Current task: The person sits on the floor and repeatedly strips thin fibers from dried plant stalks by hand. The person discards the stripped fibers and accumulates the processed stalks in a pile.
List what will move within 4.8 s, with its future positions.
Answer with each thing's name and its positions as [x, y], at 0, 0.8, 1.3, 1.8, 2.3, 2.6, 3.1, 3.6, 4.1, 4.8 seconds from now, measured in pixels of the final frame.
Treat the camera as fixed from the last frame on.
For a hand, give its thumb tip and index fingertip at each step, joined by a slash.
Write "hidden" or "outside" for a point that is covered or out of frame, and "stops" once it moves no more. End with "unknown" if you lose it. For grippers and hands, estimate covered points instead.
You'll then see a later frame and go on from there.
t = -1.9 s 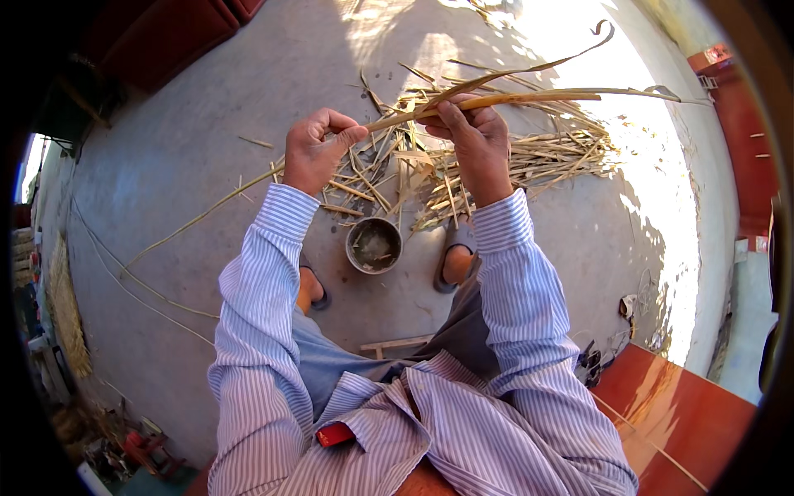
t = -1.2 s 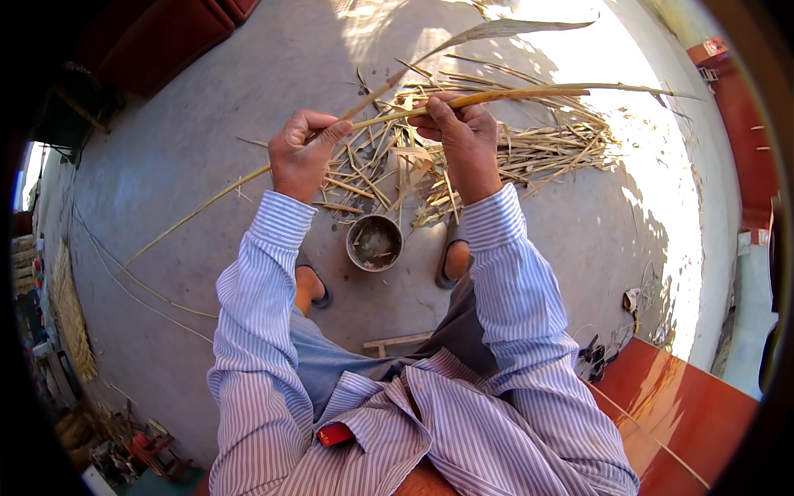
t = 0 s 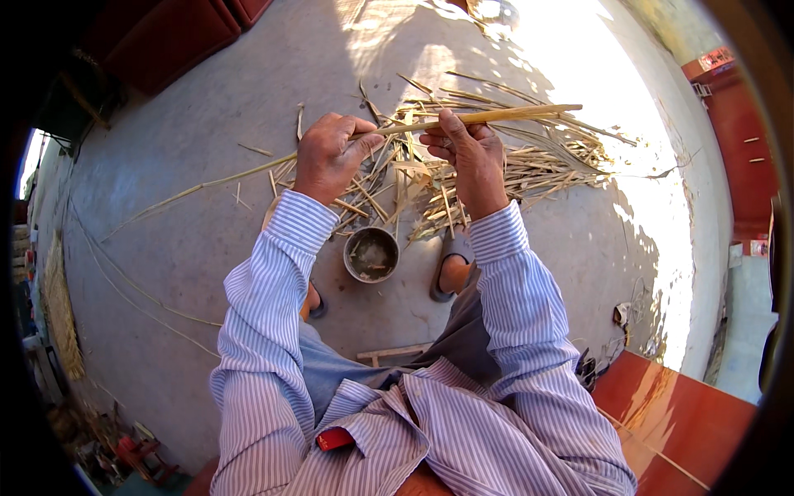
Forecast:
long dried reed stalk: [354, 138] [352, 142] [328, 156] [304, 172] [303, 157] [308, 163] [276, 197] [276, 157] [176, 224] [146, 323]
left hand: [378, 141]/[369, 133] [382, 140]/[374, 134] [332, 122]/[314, 106] [398, 140]/[390, 134] [398, 138]/[388, 133] [403, 133]/[391, 133] [384, 141]/[376, 151] [371, 130]/[357, 126] [370, 181]/[363, 179] [177, 334]/[176, 332]
right hand: [454, 111]/[446, 114] [448, 115]/[435, 116] [458, 122]/[451, 123] [456, 115]/[445, 110] [450, 114]/[439, 123] [453, 115]/[443, 118] [433, 131]/[427, 125] [495, 111]/[480, 120] [529, 125]/[521, 128] [469, 127]/[466, 131]

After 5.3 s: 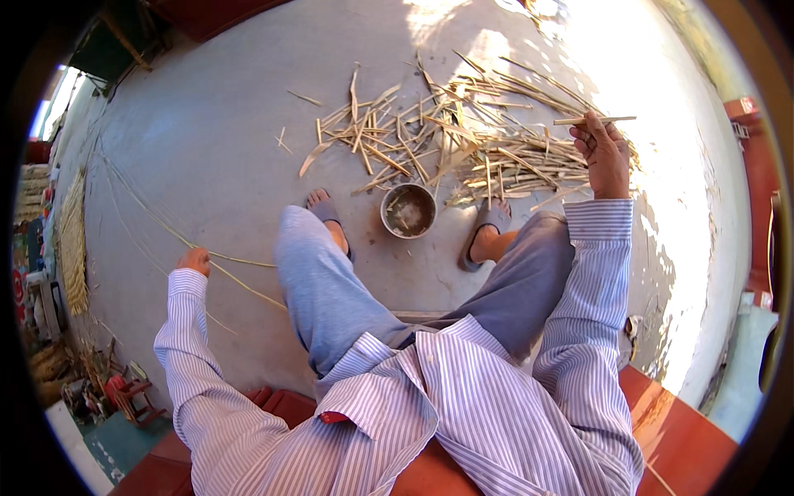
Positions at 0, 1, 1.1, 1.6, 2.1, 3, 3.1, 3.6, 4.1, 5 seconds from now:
long dried reed stalk: [192, 246] [224, 185] stops
long dried reed stalk: hidden hidden hidden hidden [562, 155] [593, 170] [606, 172] [608, 161] [581, 134] [455, 88]
bunch of dried leaves and husks: [447, 124] [447, 124] [447, 124] [441, 109] [438, 63] [445, 84] [445, 84] [445, 84] hidden hidden
left hand: [203, 263]/[204, 259] [402, 234]/[404, 216] [398, 236]/[403, 223] [406, 229]/[410, 224] [411, 235]/[413, 232] [424, 211]/[425, 201] [432, 198]/[430, 191] [490, 153]/[481, 137] [303, 96]/[309, 99] [394, 92]/[398, 75]
right hand: [593, 113]/[586, 119] [490, 166]/[503, 157] [483, 164]/[494, 162] [450, 133]/[471, 125] [415, 55]/[415, 60] [567, 192]/[561, 193] [575, 198]/[569, 196] [504, 147]/[496, 151] [506, 103]/[503, 105] [484, 92]/[473, 100]

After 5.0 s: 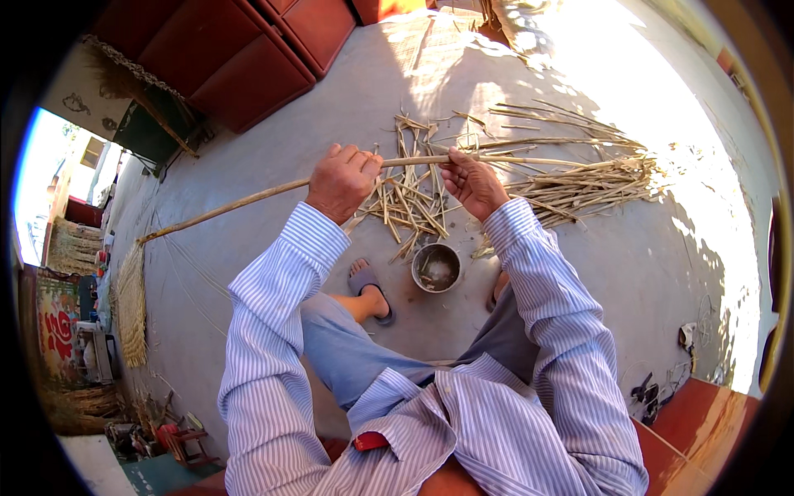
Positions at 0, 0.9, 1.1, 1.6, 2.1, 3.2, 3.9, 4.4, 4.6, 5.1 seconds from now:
long dried reed stalk: [397, 161] [389, 158] [313, 173] [356, 173] [368, 197] [389, 170] [414, 148] [424, 136] [429, 137] [422, 134]
left hand: [377, 171]/[375, 158] [355, 128]/[335, 122] [378, 172]/[364, 165] [283, 192]/[268, 188] [338, 218]/[333, 215] [254, 222]/[250, 218] [376, 171]/[373, 172] [426, 166]/[417, 152] [399, 168]/[394, 165] [413, 164]/[407, 157]
right hand: [454, 149]/[449, 159] [469, 146]/[463, 154] [458, 145]/[454, 153] [453, 159]/[444, 165] [433, 160]/[425, 167] [461, 142]/[455, 142] [504, 122]/[497, 122] [468, 131]/[463, 137] [486, 126]/[480, 130] [487, 121]/[484, 122]

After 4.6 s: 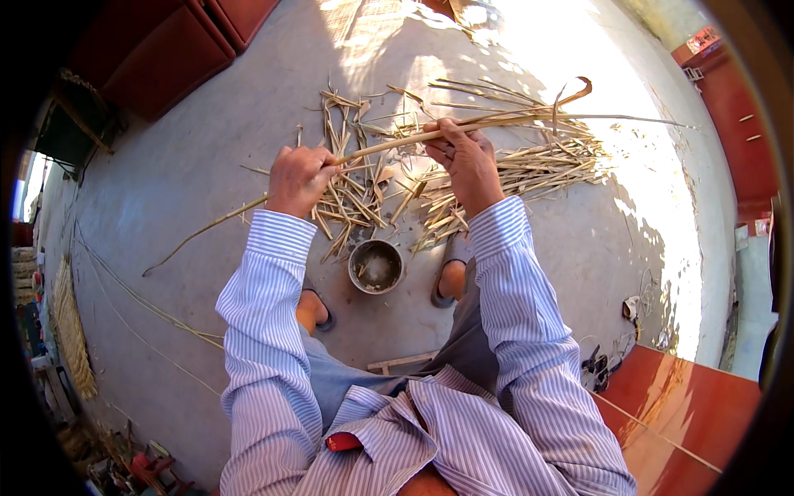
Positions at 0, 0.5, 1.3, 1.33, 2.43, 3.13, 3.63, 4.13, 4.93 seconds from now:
long dried reed stalk: [391, 144] [387, 142] [366, 146] [367, 145] [379, 141] [370, 157] [367, 157] [373, 156] [350, 164]
left hand: [336, 169]/[329, 164] [353, 163]/[345, 154] [319, 151]/[307, 132] [320, 158]/[309, 139] [321, 156]/[308, 154] [351, 176]/[345, 172] [337, 175]/[333, 170] [368, 167]/[358, 161] [283, 154]/[270, 144]
right hand: [450, 119]/[440, 122] [455, 116]/[448, 115] [472, 119]/[464, 119] [473, 118]/[466, 118] [453, 116]/[442, 116] [445, 120]/[435, 125] [438, 117]/[429, 120] [421, 125]/[411, 132] [453, 121]/[445, 125]

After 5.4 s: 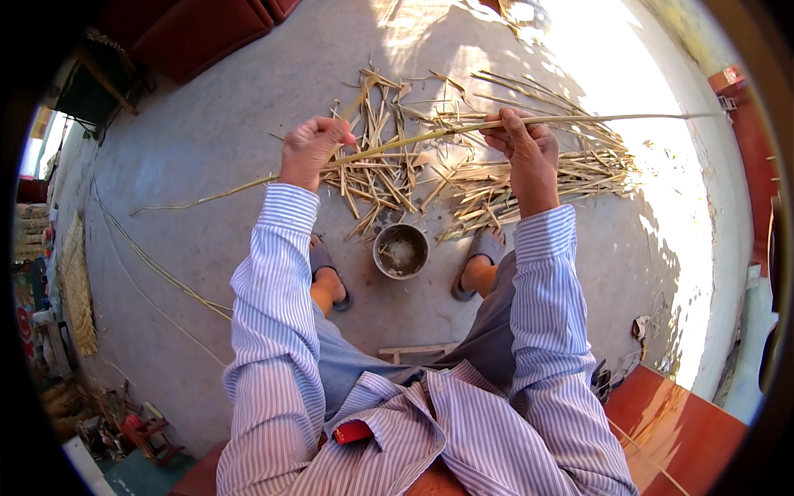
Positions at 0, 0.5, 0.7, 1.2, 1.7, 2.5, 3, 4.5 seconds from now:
long dried reed stalk: [397, 144] [401, 136] [401, 129] [406, 116] [396, 120] [384, 142] [383, 146] [365, 153]
left hand: [344, 130]/[342, 131] [392, 146]/[379, 129] [346, 142]/[338, 139] [407, 129]/[403, 112] [373, 113]/[365, 108] [369, 155]/[365, 147] [330, 131]/[329, 133] [332, 99]/[329, 104]
right hand: [512, 110]/[501, 111] [498, 113]/[486, 116] [509, 112]/[497, 114] [494, 111]/[482, 112] [482, 110]/[468, 116] [510, 113]/[504, 110] [504, 114]/[498, 105] [483, 114]/[474, 119]

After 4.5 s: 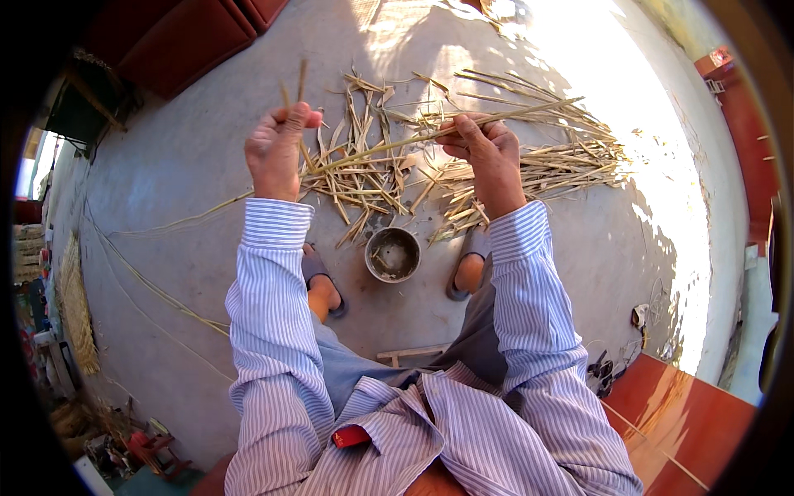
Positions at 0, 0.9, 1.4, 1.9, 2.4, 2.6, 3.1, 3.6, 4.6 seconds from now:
long dried reed stalk: [347, 160] [330, 154] [299, 176] [295, 167] [302, 170] [318, 172] [274, 183] [261, 199] [177, 315]
left hand: [311, 109]/[309, 113] [353, 159]/[343, 152] [389, 151]/[387, 140] [397, 148]/[397, 143] [405, 153]/[408, 149] [356, 136]/[343, 136] [358, 161]/[353, 157] [338, 144]/[317, 130] [243, 311]/[236, 309]
right hand: [463, 114]/[455, 119] [481, 115]/[469, 121] [455, 119]/[440, 128] [447, 124]/[429, 139] [439, 128]/[423, 152] [427, 128]/[414, 149] [451, 112]/[436, 126] [463, 112]/[447, 120] [418, 144]/[414, 151]

